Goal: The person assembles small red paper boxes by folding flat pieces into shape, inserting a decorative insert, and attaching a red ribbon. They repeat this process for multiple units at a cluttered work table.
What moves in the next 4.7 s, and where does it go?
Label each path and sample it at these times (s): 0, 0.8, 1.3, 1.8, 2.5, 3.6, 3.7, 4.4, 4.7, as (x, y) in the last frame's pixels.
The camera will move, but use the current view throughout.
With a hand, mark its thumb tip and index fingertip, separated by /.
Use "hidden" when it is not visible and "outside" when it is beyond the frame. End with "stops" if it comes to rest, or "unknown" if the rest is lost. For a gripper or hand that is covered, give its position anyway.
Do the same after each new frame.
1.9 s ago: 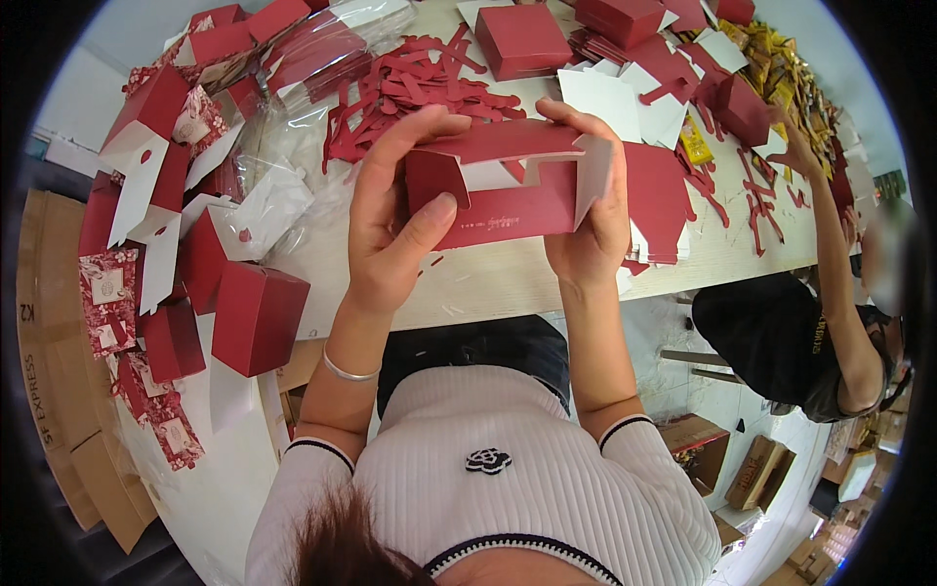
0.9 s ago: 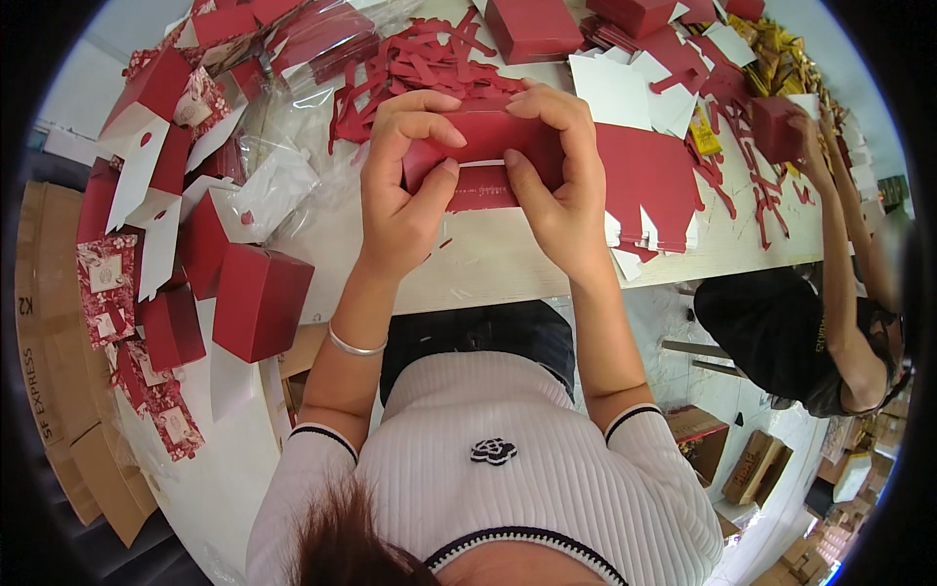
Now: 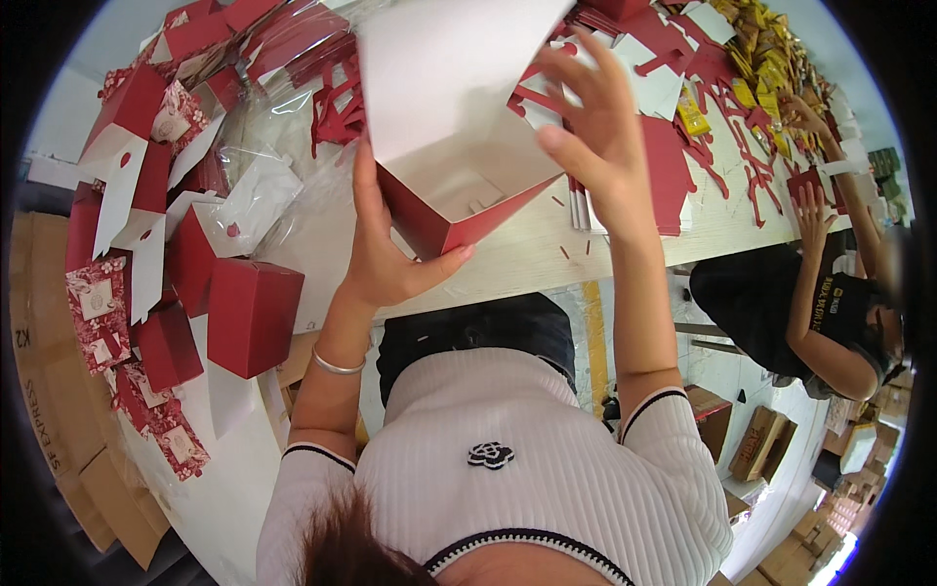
red paper box with floral lid: (457, 168) (420, 167) (402, 165) (400, 164) (400, 164) (400, 164) (400, 164) (413, 175) (401, 166)
red ribbon handle: hidden (494, 131) (499, 130) (484, 182) (467, 180) (503, 201) (503, 214) (432, 184) (428, 175)
left hand: (466, 239)/(367, 120) (420, 219)/(422, 194) (380, 194)/(401, 194) (416, 188)/(495, 204) (473, 182)/(467, 145) (479, 213)/(484, 194) (479, 216)/(483, 198) (433, 226)/(435, 207) (427, 223)/(429, 194)
right hand: (547, 122)/(565, 51) (464, 231)/(433, 197) (506, 141)/(509, 116) (524, 211)/(506, 179) (506, 242)/(496, 227) (495, 203)/(498, 191) (493, 210)/(494, 196) (459, 189)/(442, 175) (457, 183)/(438, 168)

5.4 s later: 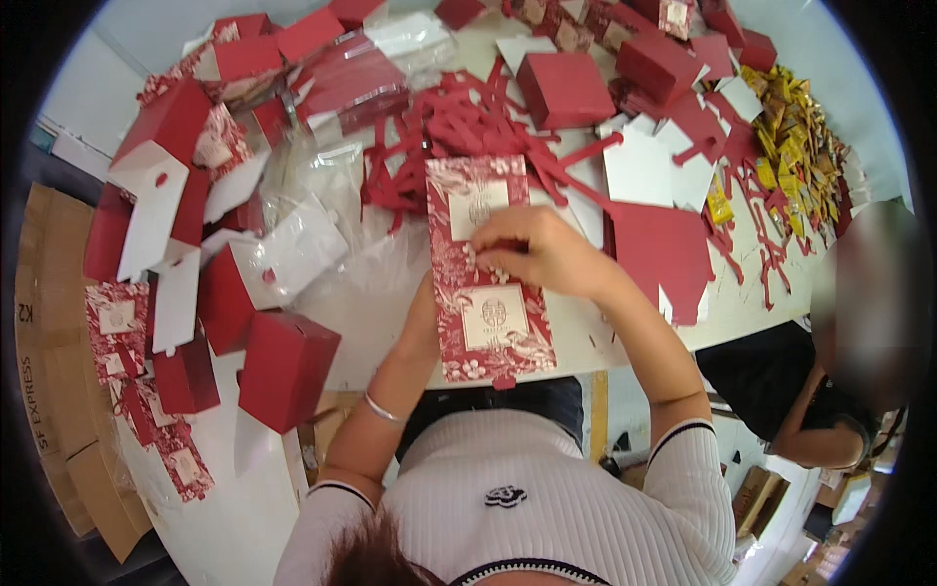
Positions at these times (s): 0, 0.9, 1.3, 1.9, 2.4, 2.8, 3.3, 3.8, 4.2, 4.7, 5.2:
red paper box with floral lid: (483, 249) (488, 255) (510, 267) (759, 93) (759, 93) (759, 93) hidden hidden hidden hidden hidden
red ribbon handle: (495, 259) (495, 233) (509, 156) hidden hidden hidden hidden hidden hidden hidden hidden
plastic-wrapped pack of red box blanks: (359, 73) (359, 73) (359, 73) (361, 77) (369, 71) (407, 38) hidden outside outside stops
red box blank with white flap: (659, 252) (659, 252) (659, 252) (659, 252) (659, 252) (659, 252) (659, 252) (659, 252) (659, 252) (648, 265) (734, 242)
red paper box with floral lid: (287, 369) (287, 369) (287, 369) (287, 369) (287, 369) (287, 369) (287, 369) (287, 369) (318, 346) (283, 308) (299, 350)
left hand: (463, 254)/(496, 246) (450, 272)/(468, 264) (390, 286)/(396, 238) (297, 57)/(297, 62) (328, 64)/(331, 77) (376, 22)/(376, 25) unknown
right hand: (487, 263)/(480, 247) (488, 226)/(473, 212) (502, 150)/(477, 133) (765, 154)/(757, 145) (445, 101)/(459, 68) (431, 124)/(446, 95) (423, 119)/(437, 97) (425, 123)/(438, 101) (501, 89)/(504, 76) (633, 206)/(650, 207) (777, 165)/(766, 185)

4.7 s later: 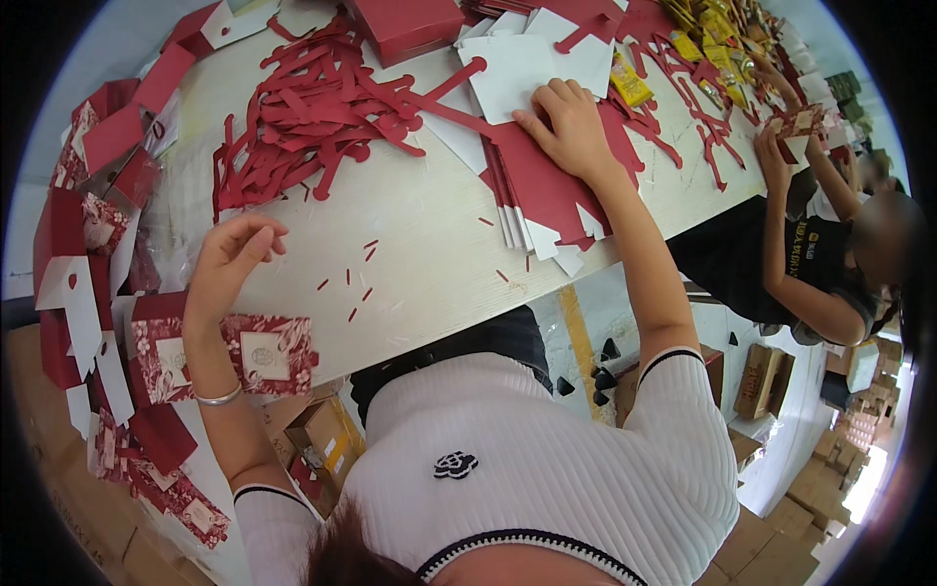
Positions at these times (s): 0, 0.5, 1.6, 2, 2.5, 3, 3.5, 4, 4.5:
red box blank with white flap: (556, 173) (648, 123) (580, 241) (427, 392) (388, 288) (276, 300) (353, 317) (396, 296) (402, 287)
red paper box with floral lid: (183, 352) (190, 392) hidden hidden hidden hidden hidden hidden hidden
left hand: (269, 231)/(281, 233) (411, 359)/(389, 312) (585, 184)/(604, 72) (377, 408)/(375, 299) (384, 288)/(266, 202) (271, 265)/(282, 217) (337, 313)/(311, 230) (358, 339)/(287, 271) (362, 332)/(297, 272)
right hand: (518, 113)/(541, 109) (679, 19)/(675, 48) (608, 150)/(607, 178) (383, 342)/(414, 334) (337, 187)/(338, 178) (411, 113)/(324, 73) (464, 344)/(410, 327) (602, 89)/(632, 58) (611, 71)/(627, 73)

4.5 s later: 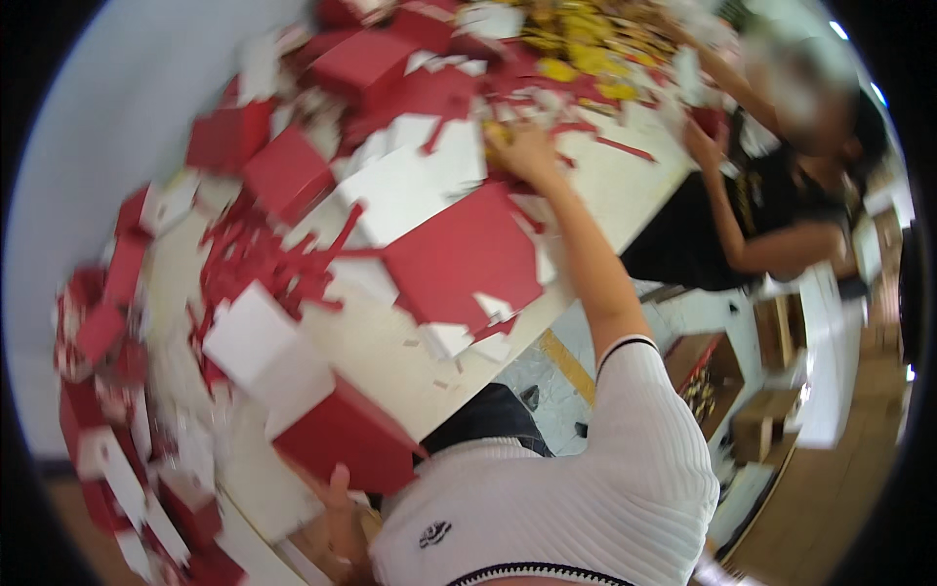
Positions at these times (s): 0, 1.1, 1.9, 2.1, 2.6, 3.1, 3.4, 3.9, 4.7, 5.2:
red box blank with white flap: (344, 432) (332, 420) (344, 457) (362, 471) (359, 412) (337, 367) stops
stack of flat red and white box blanks: (507, 67) (507, 67) (507, 67) (507, 67) (485, 97) (493, 50) (501, 58) (473, 49) (462, 342) (483, 303)
bunch of red ribbon handles: (575, 151) (575, 151) (575, 151) (575, 151) (575, 151) (575, 151) (575, 151) (575, 151) (568, 93) (580, 102)
yellow sachet: (498, 138) (510, 143) (510, 143) (510, 143) (510, 143) (510, 143) (510, 143) (510, 143) (510, 143) (523, 148)
red paper box with floral lid: hidden hidden (440, 47) (441, 50) (451, 69) (435, 33) (435, 33) hidden hidden hidden
left hand: (345, 461)/(282, 424) (339, 448)/(270, 426) (345, 464)/(285, 475) (361, 469)/(300, 482) (358, 434)/(297, 430) (309, 311)/(279, 295) (463, 66)/(482, 98) (465, 69)/(450, 70) (427, 370)/(399, 372) (544, 176)/(514, 118)
right hand: (491, 136)/(510, 128) (418, 159)/(428, 128) (411, 107)/(423, 87) (463, 115)/(467, 81) (488, 69)/(491, 53) (515, 15)/(497, 7) (520, 31)/(514, 29) (589, 75)/(574, 98) (543, 156)/(552, 136) (570, 133)/(570, 112)

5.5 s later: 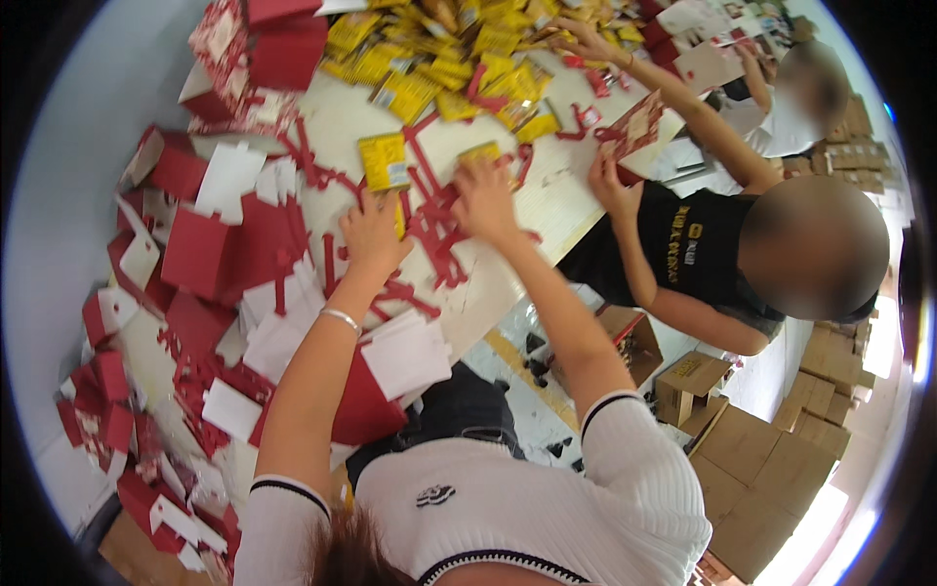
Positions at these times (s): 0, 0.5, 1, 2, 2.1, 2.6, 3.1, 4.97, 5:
bunch of red ribbon handles: (439, 212) (414, 160) (401, 191) (391, 182) (378, 172) (239, 131) (161, 544) outside outside
yellow sachet: (384, 161) (369, 101) (369, 101) (369, 101) (369, 101) hidden hidden hidden hidden
yellow sachet: (482, 160) (512, 160) (493, 172) stops
left hand: (405, 243)/(391, 190) (355, 130)/(320, 109) (361, 175)/(336, 151) (390, 204)/(378, 182) (379, 195)/(371, 176) (221, 200)/(188, 166) outside/(171, 582) (392, 477)/(377, 475) (399, 472)/(379, 471)
right hand: (457, 201)/(459, 179) (423, 181)/(445, 135) (458, 180)/(482, 153) (389, 203)/(388, 180) (407, 191)/(392, 171) (252, 150)/(234, 126) outside/(170, 585) (405, 467)/(396, 452) (411, 462)/(402, 446)

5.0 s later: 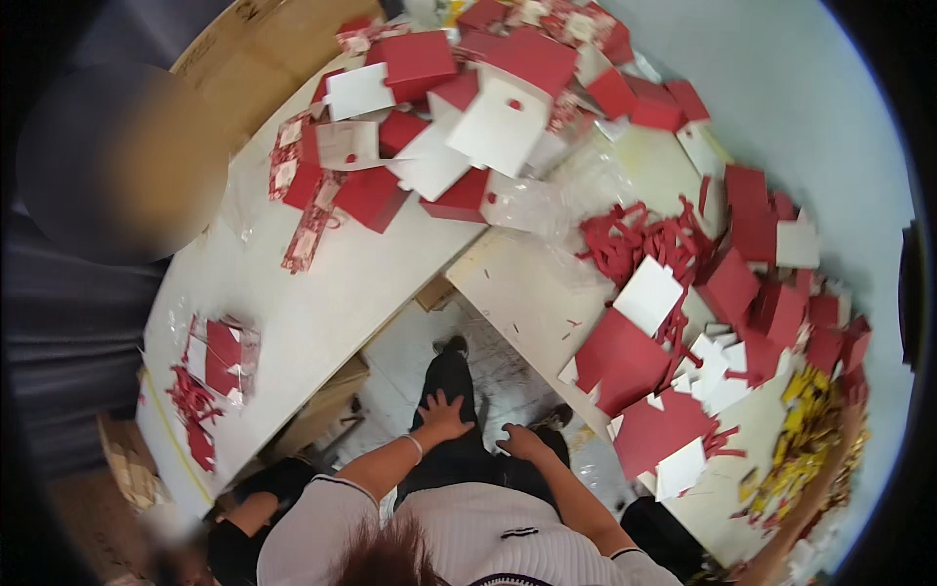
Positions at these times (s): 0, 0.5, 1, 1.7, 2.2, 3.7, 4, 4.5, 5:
red box blank with white flap: (621, 359) (621, 359) (621, 359) (621, 359) (623, 359) (644, 408) (691, 412) (700, 412) (675, 400)
left hand: (474, 428)/(459, 396) (455, 416)/(454, 385) (510, 356)/(503, 334) (518, 372)/(522, 365) (627, 365)/(640, 312) (635, 346)/(655, 357) (662, 432)/(701, 330) (674, 399)/(706, 350) (660, 372)/(687, 357)
right hand: (495, 444)/(502, 428) (456, 480)/(475, 457) (531, 414)/(538, 396) (553, 457)/(558, 435) (642, 404)/(669, 392) (641, 441)/(654, 434) (661, 432)/(732, 413) (702, 414)/(743, 398) (703, 419)/(723, 388)

